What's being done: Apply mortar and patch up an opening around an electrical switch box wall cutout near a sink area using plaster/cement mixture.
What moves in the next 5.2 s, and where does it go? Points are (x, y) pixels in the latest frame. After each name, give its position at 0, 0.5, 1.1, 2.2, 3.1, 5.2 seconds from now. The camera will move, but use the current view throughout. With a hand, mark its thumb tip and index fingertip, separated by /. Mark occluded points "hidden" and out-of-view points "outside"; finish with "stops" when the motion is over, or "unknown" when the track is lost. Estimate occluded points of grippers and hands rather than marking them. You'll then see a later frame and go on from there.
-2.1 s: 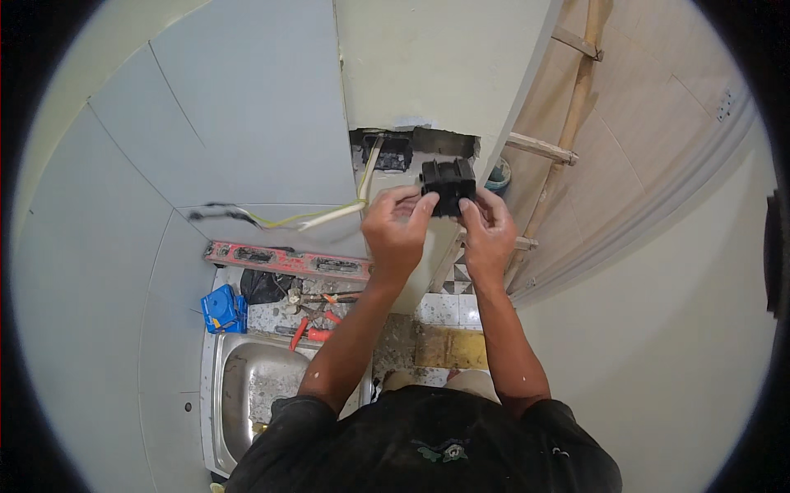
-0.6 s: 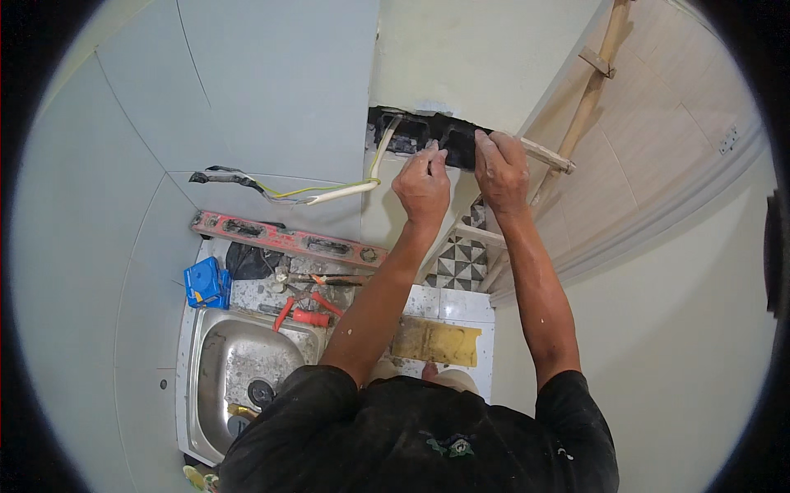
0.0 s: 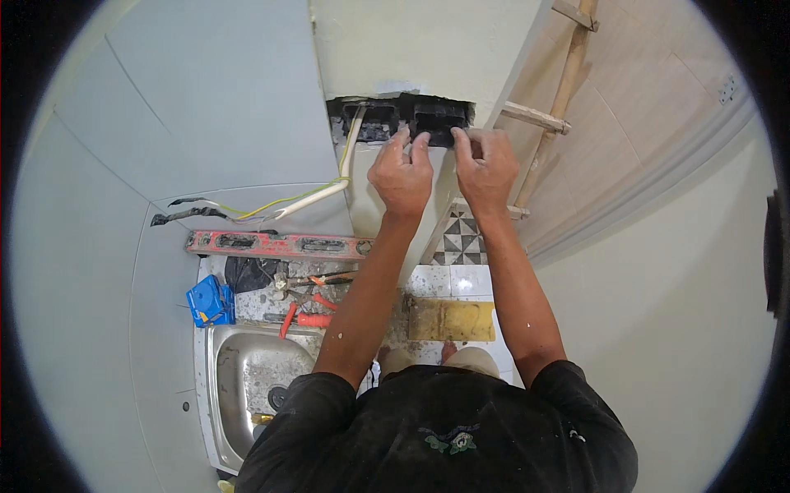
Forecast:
left hand: (419, 138)/(408, 131) (415, 132)/(408, 126) (421, 131)/(411, 124) (426, 145)/(414, 139) (426, 153)/(409, 137) (428, 353)/(422, 345)
right hand: (457, 134)/(469, 136) (454, 127)/(486, 139) (460, 125)/(461, 109) (461, 133)/(465, 112) (457, 131)/(461, 112) (467, 127)/(474, 105)

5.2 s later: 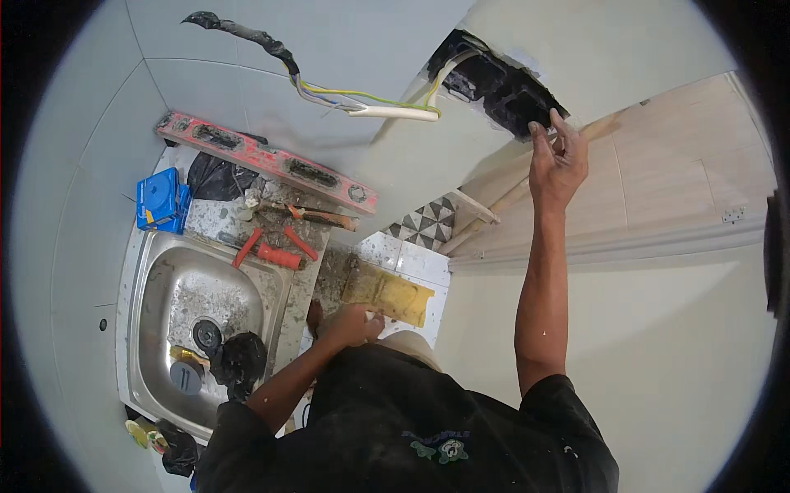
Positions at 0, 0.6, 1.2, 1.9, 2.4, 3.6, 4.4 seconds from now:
black plastic electrical box: (523, 107) (521, 104) (521, 126) (420, 403) (394, 446) (383, 441) (378, 410)
left hand: (380, 324)/(374, 314) (369, 321)/(358, 313) (391, 328)/(374, 323) (416, 409)/(405, 399) (388, 453)/(382, 448) (368, 444)/(369, 438) (360, 407)/(363, 404)
right hand: (534, 126)/(552, 112) (533, 123)/(551, 111) (550, 141)/(553, 143) (406, 382)/(400, 377) (341, 389)/(334, 383) (370, 411)/(361, 404) (414, 355)/(412, 347)

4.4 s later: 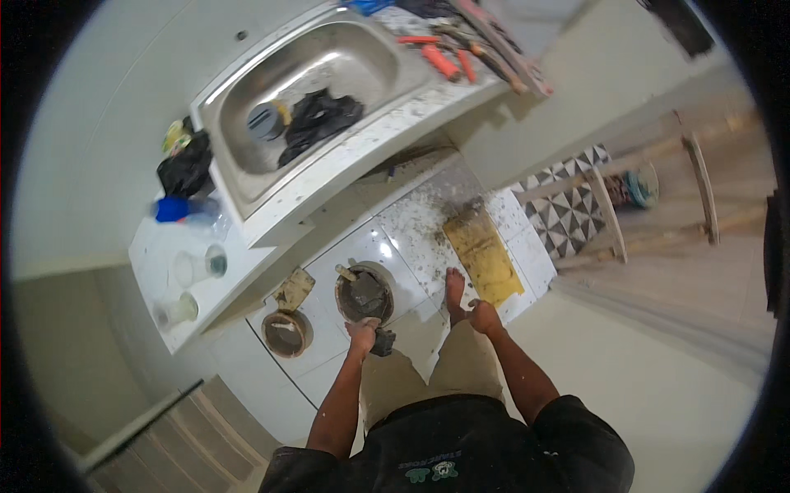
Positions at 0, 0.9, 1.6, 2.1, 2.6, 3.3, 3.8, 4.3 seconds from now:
black plastic electrical box: (383, 341) (433, 288) (386, 333) (391, 348) (379, 330) (353, 338) (353, 329) (363, 320)
yellow paintbrush with red tip: (285, 115) (285, 115) (285, 115) (285, 115) (285, 115) (302, 137) (297, 123) (303, 88)
left hand: (370, 323)/(375, 324) (441, 261)/(437, 261) (377, 319)/(377, 317) (378, 333)/(378, 334) (361, 315)/(365, 313) (334, 327)/(338, 326) (335, 316)/(342, 316) (350, 302)/(357, 303)
right hand: (463, 314)/(467, 306) (509, 316)/(512, 313) (539, 310)/(540, 306) (531, 285)/(532, 277) (472, 230)/(470, 219) (294, 135)/(302, 128) (297, 126)/(303, 118) (285, 86)/(277, 71)

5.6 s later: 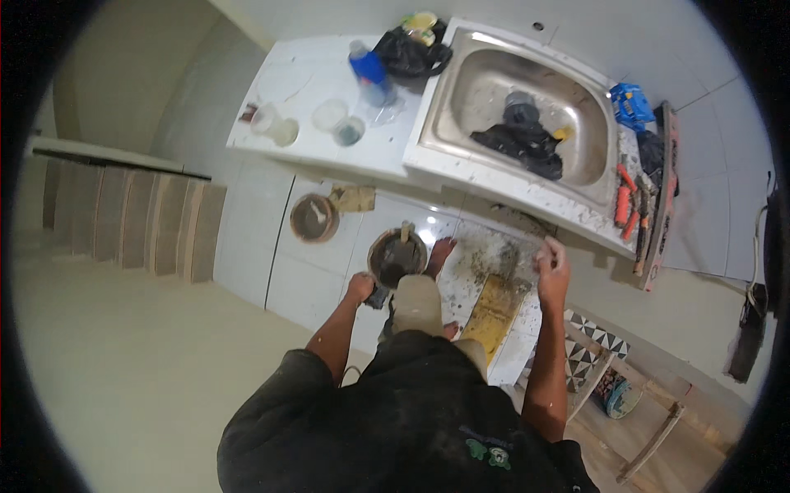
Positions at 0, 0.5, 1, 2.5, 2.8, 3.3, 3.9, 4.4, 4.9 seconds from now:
black plastic electrical box: (377, 296) (372, 342) (319, 333) (297, 310) (310, 334) (486, 364) (595, 290) (596, 270) (602, 271)
small tan bucket: (314, 218) (314, 218) (314, 218) (321, 259) (365, 280) (548, 343) (604, 340) (593, 330) (596, 333)
white-handled paintbrush: (317, 212) (317, 212) (317, 212) (325, 253) (373, 286) (544, 362) (707, 383) (729, 346) (732, 360)
left hand: (374, 279)/(375, 279) (371, 325)/(372, 325) (312, 315)/(311, 319) (298, 289)/(304, 289) (326, 311)/(303, 317) (527, 363)/(516, 355) (626, 309)/(606, 312) (626, 294)/(605, 299) (630, 293)/(605, 296)
right hand: (540, 254)/(546, 241) (497, 383)/(500, 377) (478, 357)/(481, 352) (327, 265)/(328, 255) (391, 291)/(391, 282) (572, 387)/(577, 382) (706, 405)/(709, 404) (726, 343)/(734, 345) (727, 352)/(734, 357)

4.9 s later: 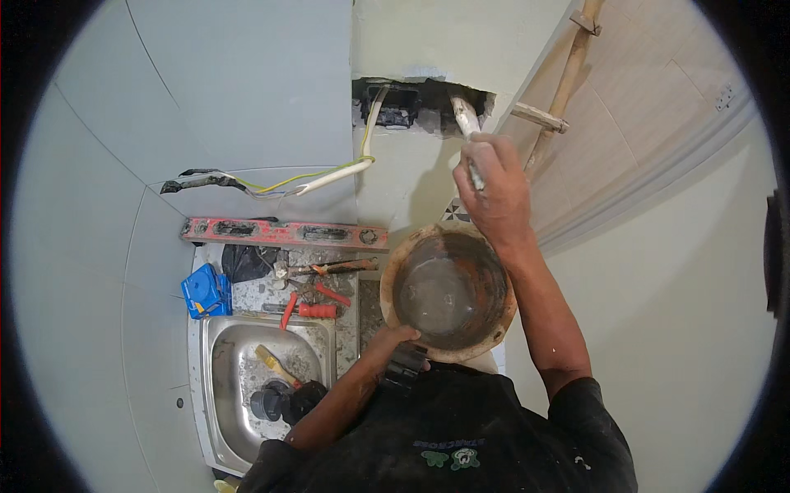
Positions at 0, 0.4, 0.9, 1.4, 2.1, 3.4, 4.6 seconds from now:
small tan bucket: (448, 292) (445, 292) (441, 281) (437, 278) (436, 287) (424, 285) (424, 285)
white-handled paintbrush: (469, 132) (469, 150) (446, 280) (461, 140) (438, 140) (382, 128) (442, 227)
left hand: (417, 330)/(422, 336) (414, 329)/(419, 338) (412, 322)/(415, 318) (410, 324)/(415, 323) (411, 326)/(413, 326) (405, 328)/(407, 326) (400, 327)/(407, 324)
right hand: (465, 164)/(473, 153) (487, 176)/(498, 167) (458, 288)/(454, 280) (484, 185)/(478, 176) (461, 161)/(465, 154) (408, 138)/(408, 130) (483, 242)/(486, 237)

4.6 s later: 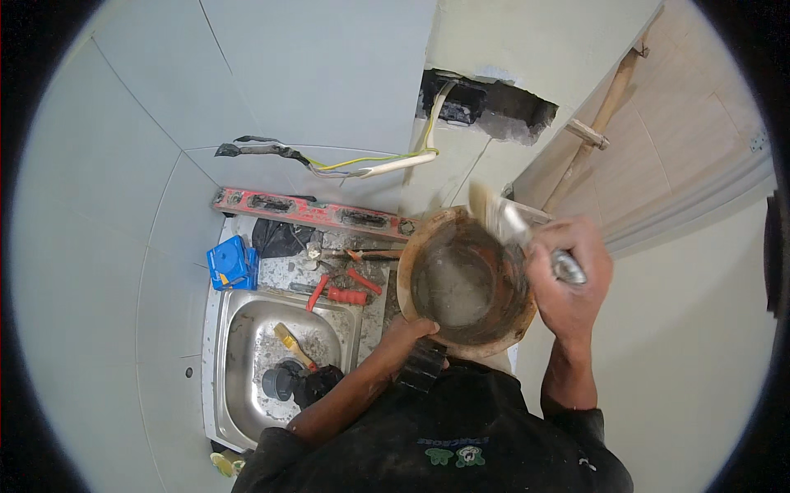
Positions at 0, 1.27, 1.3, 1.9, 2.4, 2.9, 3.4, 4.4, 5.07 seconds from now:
black plastic electrical box: (421, 365) (423, 366) (424, 366) (419, 369) (419, 370) (423, 373) (433, 377) (435, 369) (430, 369)
white-handled paintbrush: (521, 229) (539, 147) (531, 142) (545, 144) (543, 148) (537, 143) (525, 121) (484, 277) (538, 128)
left hand: (435, 321)/(440, 318) (442, 324)/(444, 325) (444, 323)/(444, 324) (438, 327)/(440, 326) (439, 326)/(444, 329) (442, 329)/(446, 327) (443, 336)/(444, 333) (444, 323)/(444, 323) (440, 325)/(441, 319)
right hand: (537, 248)/(542, 243) (567, 178)/(567, 171) (566, 175)/(565, 168) (558, 161)/(557, 158) (561, 147)/(558, 147) (531, 169)/(538, 165) (527, 164)/(527, 159) (492, 289)/(487, 284) (530, 164)/(524, 149)

